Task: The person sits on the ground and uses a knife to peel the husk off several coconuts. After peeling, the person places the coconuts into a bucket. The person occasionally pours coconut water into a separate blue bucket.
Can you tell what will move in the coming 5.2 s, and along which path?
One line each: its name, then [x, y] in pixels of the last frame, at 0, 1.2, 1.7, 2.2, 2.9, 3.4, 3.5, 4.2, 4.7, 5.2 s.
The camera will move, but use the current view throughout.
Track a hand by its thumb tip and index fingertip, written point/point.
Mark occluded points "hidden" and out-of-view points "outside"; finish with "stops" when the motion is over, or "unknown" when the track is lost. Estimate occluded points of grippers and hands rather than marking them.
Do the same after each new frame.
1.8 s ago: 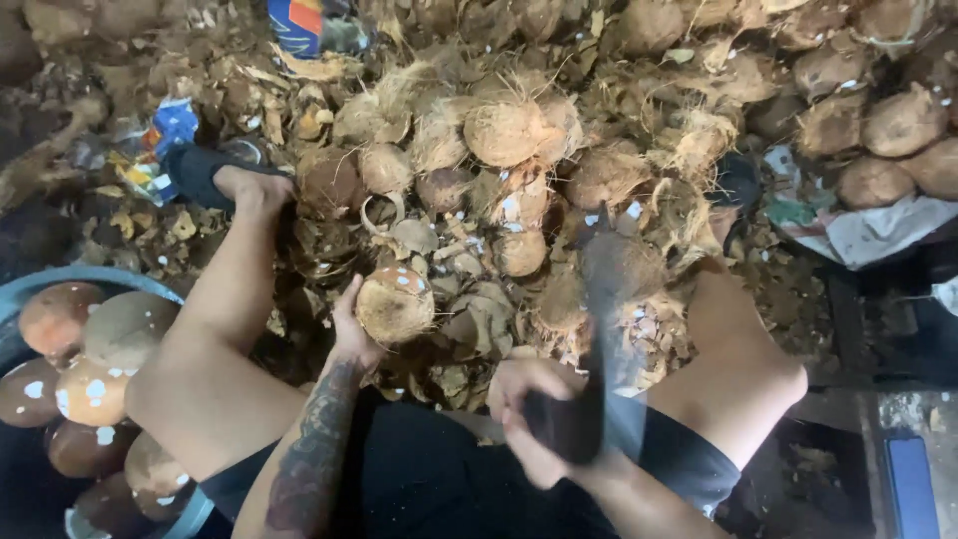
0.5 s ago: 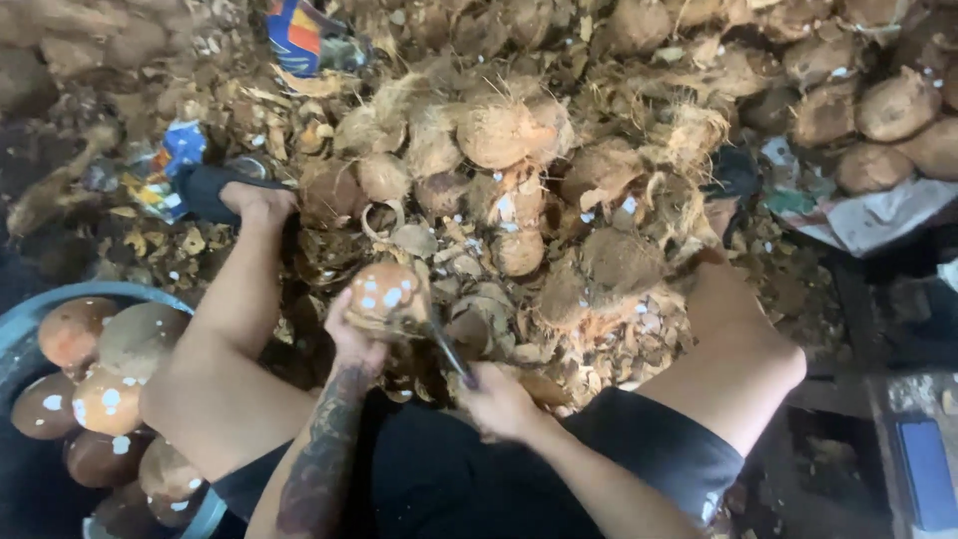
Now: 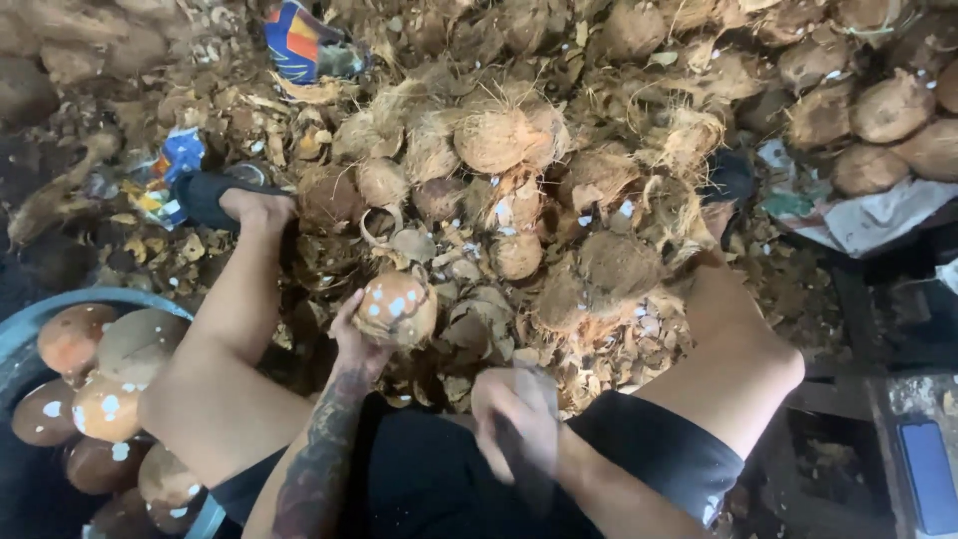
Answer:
curved dark knife: [531, 427] [443, 343] [544, 397] [670, 410] [448, 340] [488, 372] [481, 352] [495, 349] [501, 384] [482, 377]
left hand: [358, 290]/[390, 284] [355, 283]/[393, 277] [364, 285]/[393, 286] [374, 286]/[401, 285] [366, 285]/[395, 284] [368, 283]/[400, 291] [366, 281]/[397, 289] [368, 296]/[411, 292] [349, 296]/[383, 285] [352, 284]/[376, 274]
right hand: [470, 409]/[476, 416] [475, 396]/[479, 381] [538, 445]/[487, 417] [539, 387]/[547, 378] [487, 394]/[481, 393] [450, 370]/[452, 378] [488, 401]/[488, 407] [494, 391]/[492, 394] [488, 406]/[486, 412] [474, 404]/[474, 397]

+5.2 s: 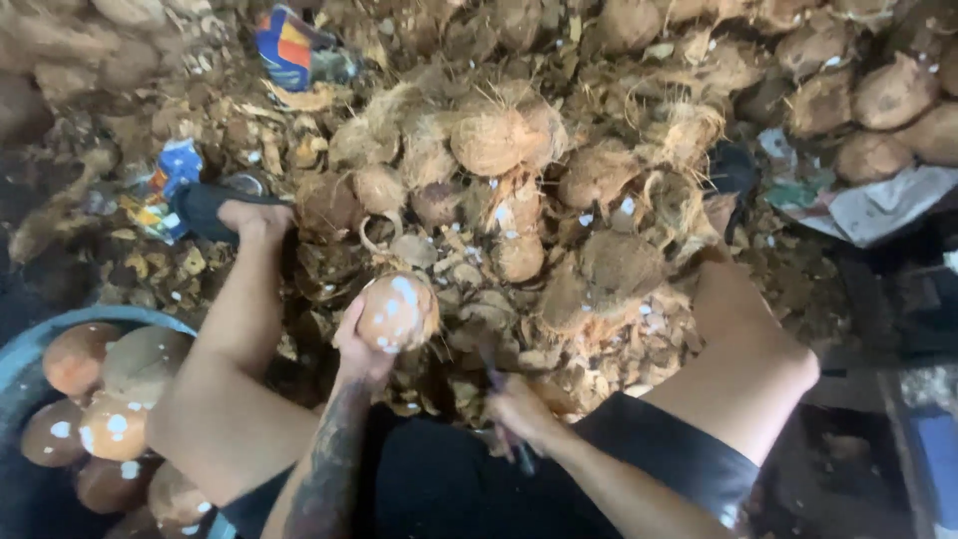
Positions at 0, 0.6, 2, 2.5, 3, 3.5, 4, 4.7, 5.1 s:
brown coconut with white spots: [397, 313] [408, 346] [408, 323] [412, 321] [399, 316] [413, 327] [413, 332] [408, 348] [409, 347]
curved dark knife: [497, 382] [509, 393] [566, 341] [527, 330] [494, 334] [504, 358] [513, 388] [481, 352] [521, 378]
left hand: [363, 296]/[386, 283] [376, 303]/[417, 305] [370, 294]/[408, 293] [365, 307]/[416, 294] [361, 306]/[405, 291] [371, 307]/[416, 294] [372, 307]/[411, 296] [389, 358]/[390, 318] [380, 316]/[420, 301]
right hand: [491, 409]/[490, 403] [510, 408]/[510, 408] [514, 424]/[520, 418] [520, 400]/[532, 381] [514, 399]/[513, 405] [507, 397]/[513, 410] [509, 417]/[513, 418] [517, 429]/[522, 423] [530, 404]/[530, 410]

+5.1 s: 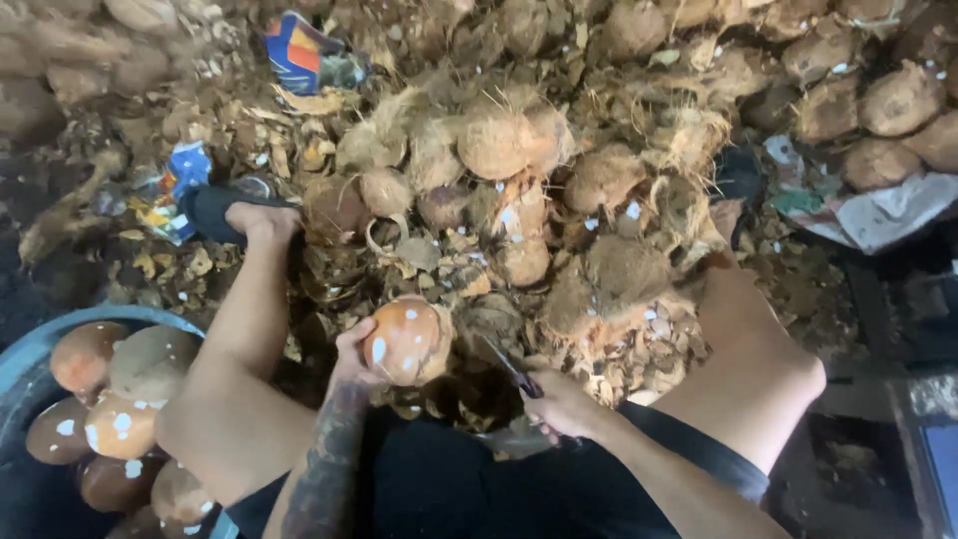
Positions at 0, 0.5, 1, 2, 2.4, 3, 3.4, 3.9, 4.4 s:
brown coconut with white spots: [406, 340] [408, 324] [395, 307] [409, 315] [408, 323] [403, 306] [398, 307] [403, 308] [404, 312]
curved dark knife: [516, 374] [486, 381] [486, 377] [524, 342] [499, 341] [461, 359] [491, 345] [491, 401] [452, 357]
left hand: [378, 308]/[418, 295] [380, 293]/[407, 293] [357, 295]/[386, 281] [376, 292]/[404, 289] [371, 301]/[409, 292] [347, 297]/[407, 274] [357, 302]/[396, 297] [371, 286]/[400, 283] [389, 288]/[403, 281]
right hand: [525, 401]/[525, 406] [488, 408]/[488, 408] [493, 392]/[506, 409] [496, 425]/[525, 340] [510, 415]/[513, 413] [498, 420]/[496, 421] [466, 418]/[480, 417] [495, 402]/[492, 412] [495, 405]/[490, 394]

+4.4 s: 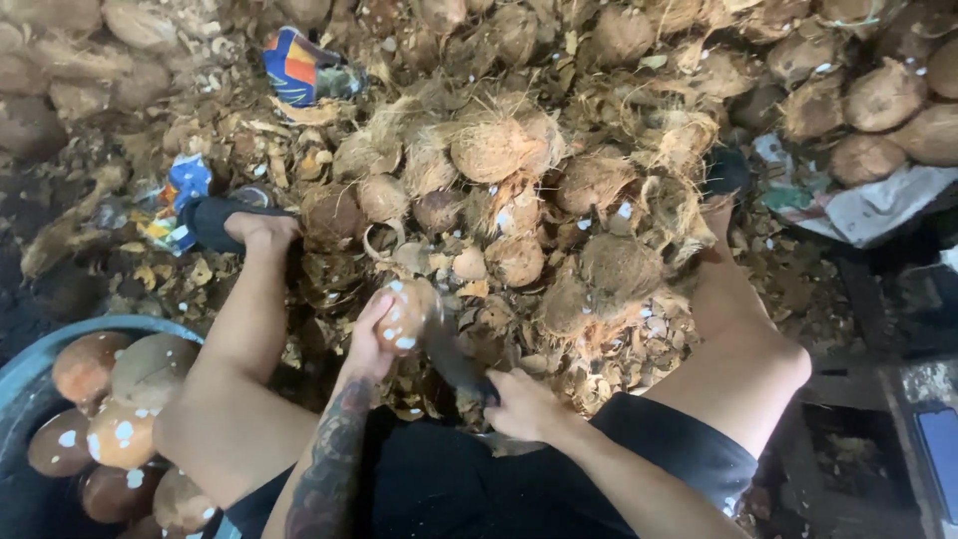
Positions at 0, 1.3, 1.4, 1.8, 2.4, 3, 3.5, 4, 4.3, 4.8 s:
brown coconut with white spots: [406, 316] [421, 327] [424, 328] [424, 333] [427, 341] [376, 324] [98, 464] [178, 435] stops
curved dark knife: [454, 359] [482, 382] [468, 374] [457, 366] [492, 327] [461, 314] stops
left hand: [390, 292]/[404, 286] [394, 296]/[424, 296] [399, 297]/[429, 301] [411, 295]/[429, 300] [407, 309]/[422, 316] [351, 282]/[377, 285] outside/[42, 446] [90, 493]/[134, 449] [84, 464]/[110, 438] [436, 283]/[429, 254]
right hand: [497, 406]/[493, 395] [497, 402]/[492, 390] [503, 405]/[499, 393] [514, 406]/[494, 387] [509, 360]/[517, 340] [386, 349]/[394, 296] [163, 430]/[154, 371] [225, 402]/[214, 371] [232, 377]/[220, 352] [597, 255]/[591, 248]

